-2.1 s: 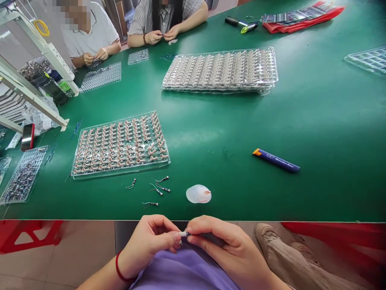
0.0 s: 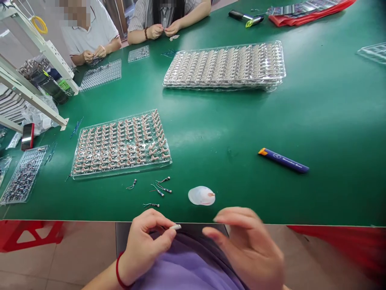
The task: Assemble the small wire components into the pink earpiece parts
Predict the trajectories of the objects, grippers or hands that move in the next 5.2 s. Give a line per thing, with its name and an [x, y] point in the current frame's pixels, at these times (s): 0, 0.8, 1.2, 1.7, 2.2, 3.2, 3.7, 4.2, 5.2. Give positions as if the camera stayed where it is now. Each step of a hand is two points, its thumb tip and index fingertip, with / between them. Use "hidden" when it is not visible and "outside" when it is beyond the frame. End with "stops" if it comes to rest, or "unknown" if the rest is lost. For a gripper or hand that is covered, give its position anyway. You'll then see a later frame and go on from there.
translucent glue bottle: [201, 196] [207, 231] [208, 233] [209, 233] [206, 202] [205, 198] [205, 198] [205, 198] [206, 177]
pink earpiece shell: [176, 227] [166, 212] [166, 212] [166, 212] [167, 220] [170, 232] [171, 231] [171, 236] [147, 179]
left hand: [176, 230]/[177, 230] [161, 218]/[167, 215] [162, 217]/[168, 214] [162, 216]/[168, 214] [162, 225]/[167, 220] [172, 229]/[173, 238] [173, 228]/[173, 237] [176, 245]/[172, 241] [143, 184]/[150, 183]
right hand: [206, 224]/[217, 218] [204, 234]/[200, 218] [205, 235]/[198, 219] [205, 235]/[198, 217] [203, 210]/[204, 194] [178, 230]/[173, 233] [180, 229]/[173, 231] [184, 235]/[176, 236] [200, 185]/[206, 170]

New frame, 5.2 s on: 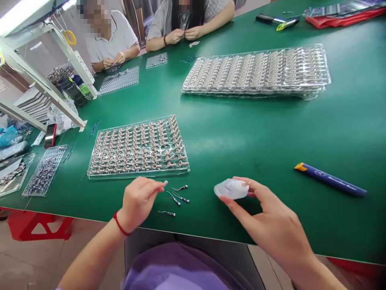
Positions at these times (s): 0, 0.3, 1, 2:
pink earpiece shell: [165, 184] [156, 151] hidden hidden
left hand: [160, 188]/[167, 188] [155, 153]/[157, 154] [161, 143]/[160, 146] [123, 175]/[123, 180]
right hand: [224, 196]/[231, 181] [244, 199]/[273, 182] [257, 217]/[274, 219] [162, 150]/[161, 143]

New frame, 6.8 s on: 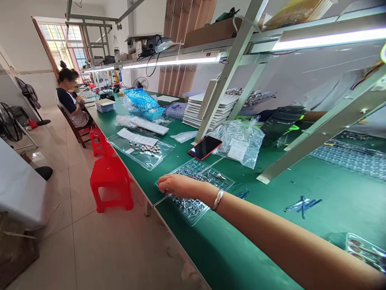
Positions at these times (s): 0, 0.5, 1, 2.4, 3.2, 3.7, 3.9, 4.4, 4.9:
right hand: [162, 198]/[156, 191] [160, 188]/[155, 182] [323, 252]/[304, 244] unknown

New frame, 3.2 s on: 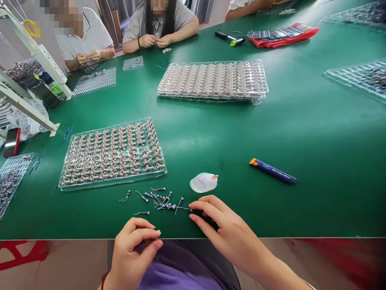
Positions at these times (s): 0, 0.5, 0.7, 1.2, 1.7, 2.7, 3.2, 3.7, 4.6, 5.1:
pink earpiece shell: [158, 232] [162, 232] [172, 238] [170, 240] [162, 236] [165, 239] [175, 244] [179, 255] [175, 257] [180, 258]
small wire component: [185, 209] [185, 216] [182, 238] [178, 240] [178, 241] [179, 242] [181, 244] [184, 253] [181, 254] [182, 256]
left hand: [157, 241]/[162, 237] [161, 239]/[162, 238] [173, 243]/[172, 239] [169, 246]/[170, 241] [161, 242]/[158, 237] [166, 248]/[163, 239] [173, 247]/[170, 237] [181, 257]/[181, 253] [176, 253]/[175, 256] [183, 260]/[175, 259]
right hand: [194, 211]/[189, 210] [199, 218]/[194, 220] [195, 238]/[193, 241] [189, 242]/[186, 247] [197, 247]/[192, 251] [197, 247]/[190, 252] [192, 248]/[189, 254] [192, 251]/[188, 256] [182, 254]/[178, 257] [182, 256]/[178, 260]

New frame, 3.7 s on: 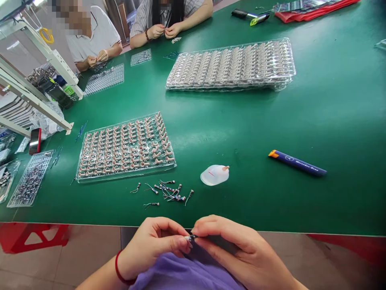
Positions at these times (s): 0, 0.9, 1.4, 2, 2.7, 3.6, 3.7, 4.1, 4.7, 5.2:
translucent glue bottle: [215, 175] [215, 175] [215, 175] [215, 175] [215, 175] [223, 226] [224, 232] [223, 235] [220, 234] [226, 206]
pink earpiece shell: [188, 240] [184, 242] [188, 242] [189, 243] [189, 237] [172, 210] [173, 210] [173, 210] [173, 210] [176, 219]
left hand: [190, 241]/[191, 239] [184, 238]/[184, 241] [191, 243]/[184, 244] [194, 248]/[187, 246] [192, 241]/[188, 240] [169, 214]/[174, 213] [169, 214]/[174, 214] [170, 213]/[174, 212] [170, 213]/[174, 212] [170, 223]/[176, 217]
right hand: [201, 237]/[196, 240] [191, 238]/[187, 242] [191, 239]/[187, 244] [192, 244]/[187, 246] [196, 237]/[191, 231] [218, 232]/[217, 213] [218, 239]/[217, 221] [219, 240]/[215, 223] [218, 237]/[214, 221] [221, 216]/[222, 199]

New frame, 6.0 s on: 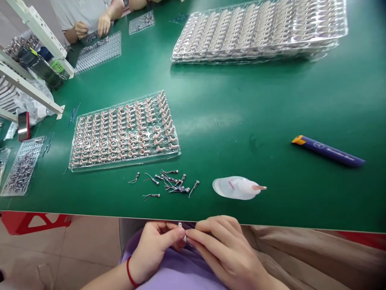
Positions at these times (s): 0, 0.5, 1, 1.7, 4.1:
left hand: [185, 229]/[184, 239] [187, 227]/[186, 236] [188, 226]/[186, 235] [187, 240]/[186, 236] [144, 118]/[143, 123]
right hand: [196, 233]/[187, 235] [196, 229]/[189, 235] [196, 228]/[188, 233] [200, 235]/[190, 237] [230, 209]/[236, 206]

